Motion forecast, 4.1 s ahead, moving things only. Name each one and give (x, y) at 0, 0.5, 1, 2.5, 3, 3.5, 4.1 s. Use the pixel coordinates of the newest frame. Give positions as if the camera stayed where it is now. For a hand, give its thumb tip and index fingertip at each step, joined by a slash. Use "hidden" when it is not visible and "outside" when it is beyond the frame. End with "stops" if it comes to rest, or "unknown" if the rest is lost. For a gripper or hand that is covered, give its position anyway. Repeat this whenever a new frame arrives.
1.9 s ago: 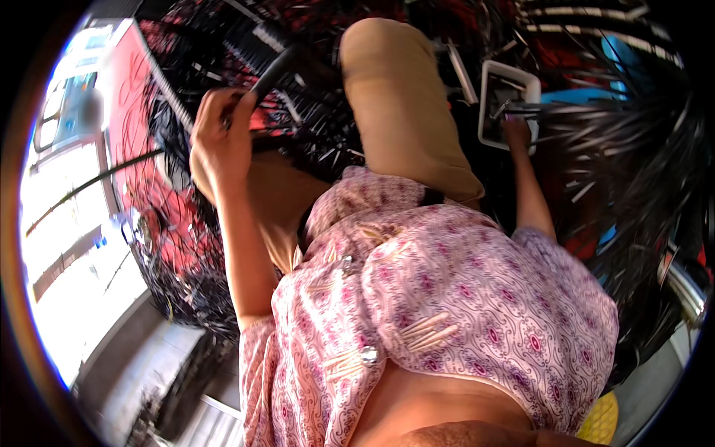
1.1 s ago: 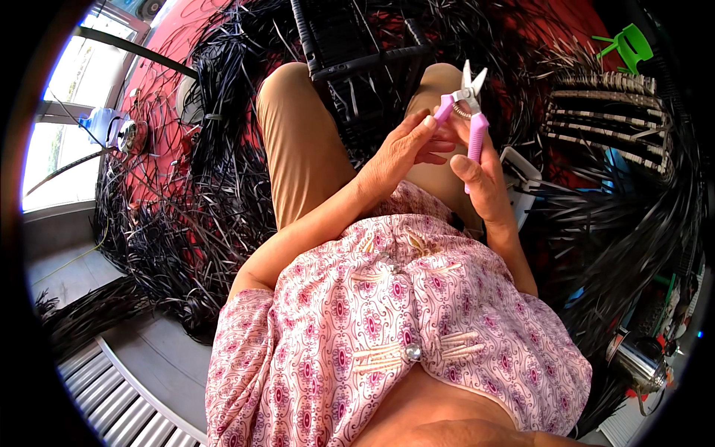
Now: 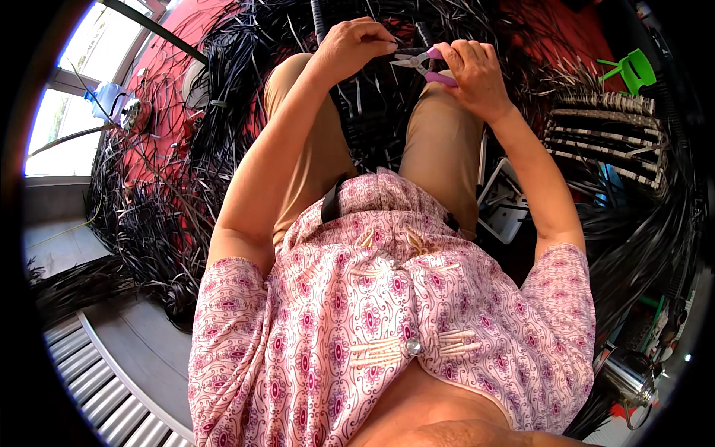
pink-handled snips: (428, 64) (429, 65) (537, 128) hidden hidden hidden hidden
black woven chair frame: (374, 76) (373, 77) (374, 65) hidden hidden (362, 64) (378, 69)
black plastic rattan strip: hidden hidden hidden (406, 70) (385, 150) (373, 88) (455, 10)
left hand: (390, 46)/(389, 41) (390, 46)/(389, 42) (302, 10)/(295, 8) unknown
right hand: (440, 78)/(439, 46) (442, 74)/(443, 54) (520, 121)/(523, 124) (396, 76)/(384, 76) (383, 162)/(383, 151) (381, 135)/(375, 136) (439, 16)/(419, 14)

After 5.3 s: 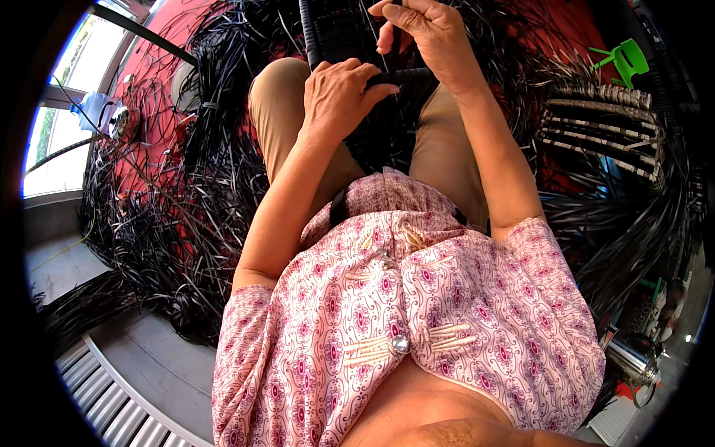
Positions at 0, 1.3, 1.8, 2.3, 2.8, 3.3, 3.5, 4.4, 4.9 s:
black woven chair frame: (378, 89) (387, 100) (394, 97) (385, 100) (376, 99) (386, 100) (387, 98) (385, 100) (371, 95)
black plastic rattan strip: (397, 13) hidden (351, 29) (372, 66) (406, 134) (389, 54) (378, 48) (430, 79) (384, 115)
left hand: (395, 90)/(375, 74) (399, 90)/(382, 77) (399, 87)/(411, 65) (388, 89)/(393, 68) (386, 94)/(394, 80) (391, 90)/(385, 70) (389, 90)/(371, 74) (394, 91)/(378, 82) (417, 55)/(386, 91)
right hand: (388, 5)/(375, 16) (361, 4)/(352, 10) (343, 25)/(339, 30) (417, 9)/outside (393, 115)/(390, 105) (385, 60)/(394, 57) (374, 54)/(388, 53) (425, 78)/(427, 66) (387, 120)/(385, 112)

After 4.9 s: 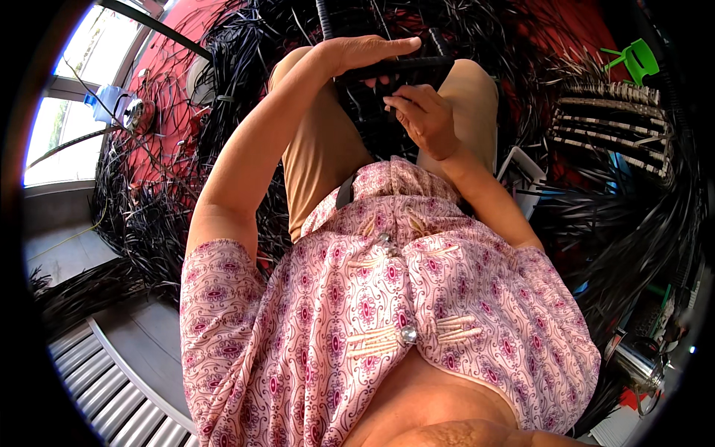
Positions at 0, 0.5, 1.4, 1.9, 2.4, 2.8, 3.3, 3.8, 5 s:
black woven chair frame: (378, 84) (382, 84) (387, 89) (377, 85) (387, 97) (392, 33) (401, 18) (355, 35) (390, 22)
gray and red staple gun: hidden hidden hidden hidden hidden hidden hidden (473, 140) (595, 107)
black plastic rattan strip: (390, 103) (375, 37) (416, 86) (388, 97) (380, 55) hidden hidden hidden hidden
left hand: (421, 45)/(393, 81) (358, 29)/(358, 28) (394, 73)/(389, 63) (410, 42)/(397, 64) (388, 76)/(375, 58) outside outside outside outside
right hand: (393, 108)/(391, 99) (376, 47)/(383, 48) (419, 87)/(421, 78) (389, 97)/(389, 90) (384, 55)/(386, 50) outside outside (479, 140)/(490, 139) (543, 123)/(551, 117)

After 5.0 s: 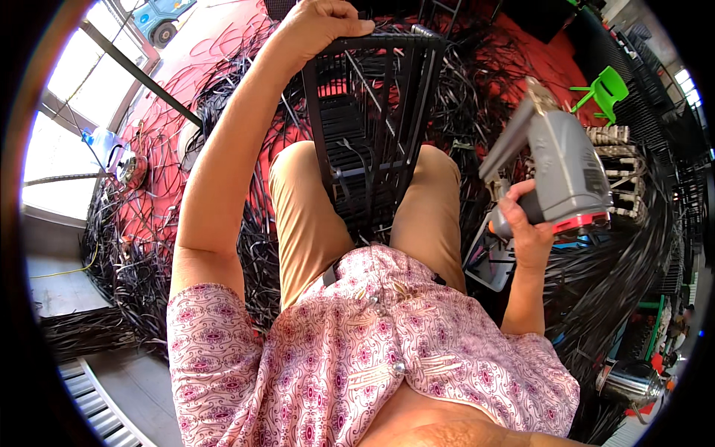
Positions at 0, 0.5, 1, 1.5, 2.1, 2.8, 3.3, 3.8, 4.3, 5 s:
pink-handled snips: (499, 246) (499, 246) (499, 246) (499, 246) (499, 246) (499, 246) (492, 247) (505, 236) (453, 252) (433, 207)
black woven chair frame: (366, 123) (351, 125) (348, 126) (348, 125) (372, 129) (388, 119) (384, 118) (389, 137) (372, 159) (377, 174)
gray and red staple gun: (553, 168) (451, 127) (437, 112) (437, 111) (501, 134) (452, 209) (463, 212) (463, 212) hidden hidden
left hand: (367, 27)/(354, 36) (371, 32)/(351, 37) (376, 32)/(355, 39) (375, 32)/(353, 38) (349, 90)/(333, 92) (338, 154)/(340, 152) (359, 158)/(360, 152) (379, 171)/(377, 164) (406, 219)/(426, 212) (365, 169)/(357, 142)
right hand: (502, 201)/(509, 192) (417, 183)/(429, 157) (418, 167)/(418, 138) (415, 162)/(415, 137) (486, 150)/(489, 143) (464, 219)/(468, 216) (479, 252)/(476, 264) (502, 236)/(502, 240) (452, 243)/(441, 203) (423, 201)/(437, 156)

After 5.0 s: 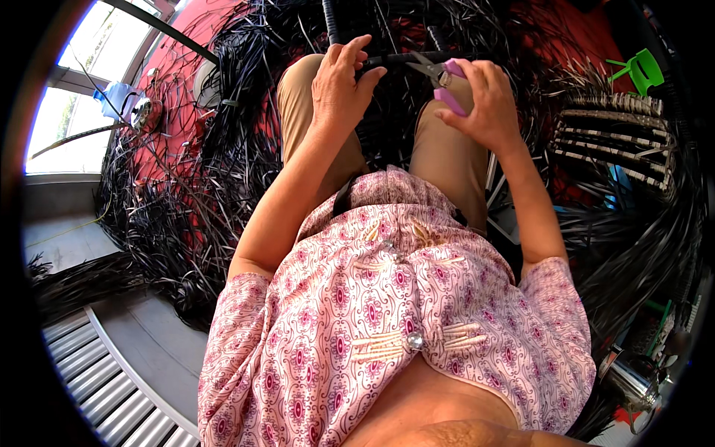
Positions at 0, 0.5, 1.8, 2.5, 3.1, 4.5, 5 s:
pink-handled snips: (444, 78) (420, 67) hidden hidden hidden (510, 182) (510, 182)
black woven chair frame: (389, 73) (389, 75) (385, 91) (382, 72) (378, 48) (383, 66) (388, 66)
black plastic rattan strip: hidden hidden hidden (398, 57) outside hidden hidden
left hand: (378, 71)/(369, 43) (387, 82)/(387, 73) outside unknown
right hand: (441, 110)/(455, 62) (439, 78)/(429, 44) (529, 109)/(531, 101) (390, 84)/(381, 89) outside outside outside

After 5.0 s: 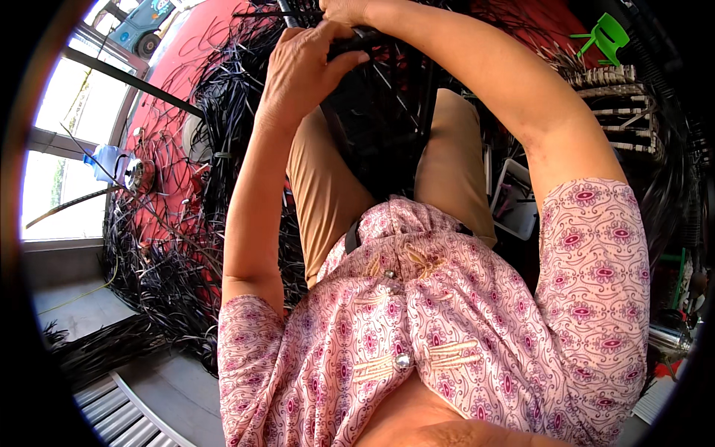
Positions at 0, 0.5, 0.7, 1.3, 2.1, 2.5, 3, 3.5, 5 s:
black woven chair frame: (374, 106) (386, 96) (381, 101) (378, 108) (377, 105) (380, 106) (380, 111) stops
black plastic rattan strip: hidden outside (341, 12) (371, 90) (353, 26) (344, 26) (410, 53) (393, 132) (371, 70)
left hand: (364, 56)/(349, 31) (363, 65)/(368, 39) (353, 73)/(356, 56) (359, 76)/(365, 66) (365, 63)/(347, 36) (366, 64)/(366, 35) (363, 78)/(359, 58) (359, 80)/(360, 62) (358, 77)/(349, 65)
right hand: (327, 12)/(328, 10) outside outside (380, 96)/(362, 81) (339, 7)/(358, 16) (344, 42)/(351, 44) (405, 54)/(403, 38) (368, 85)/(366, 77) (387, 88)/(370, 78)

